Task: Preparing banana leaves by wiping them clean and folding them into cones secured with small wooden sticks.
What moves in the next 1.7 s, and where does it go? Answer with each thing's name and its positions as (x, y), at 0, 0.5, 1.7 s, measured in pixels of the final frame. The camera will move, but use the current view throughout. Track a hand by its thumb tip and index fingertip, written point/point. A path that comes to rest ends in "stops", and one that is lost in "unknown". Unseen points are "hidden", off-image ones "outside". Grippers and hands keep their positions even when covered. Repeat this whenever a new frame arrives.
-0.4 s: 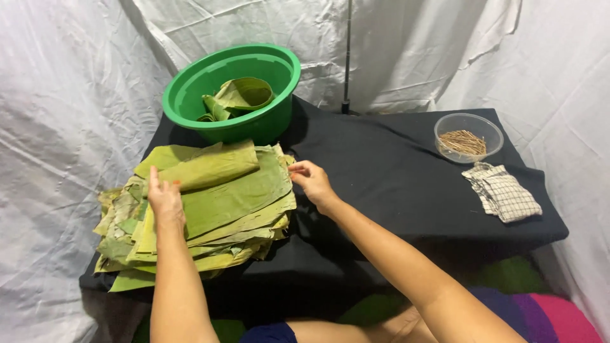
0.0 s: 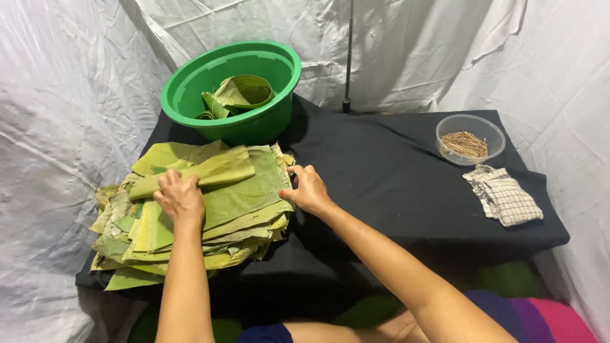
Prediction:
curled yellow-green banana leaf: (197, 173) (188, 140) (188, 140)
flat green banana leaf: (235, 193) (232, 190) (325, 172)
left hand: (196, 189)/(196, 179) (203, 186)/(189, 159) (265, 193)/(263, 176)
right hand: (279, 196)/(288, 171) (278, 198)/(285, 193) (388, 179)/(385, 178)

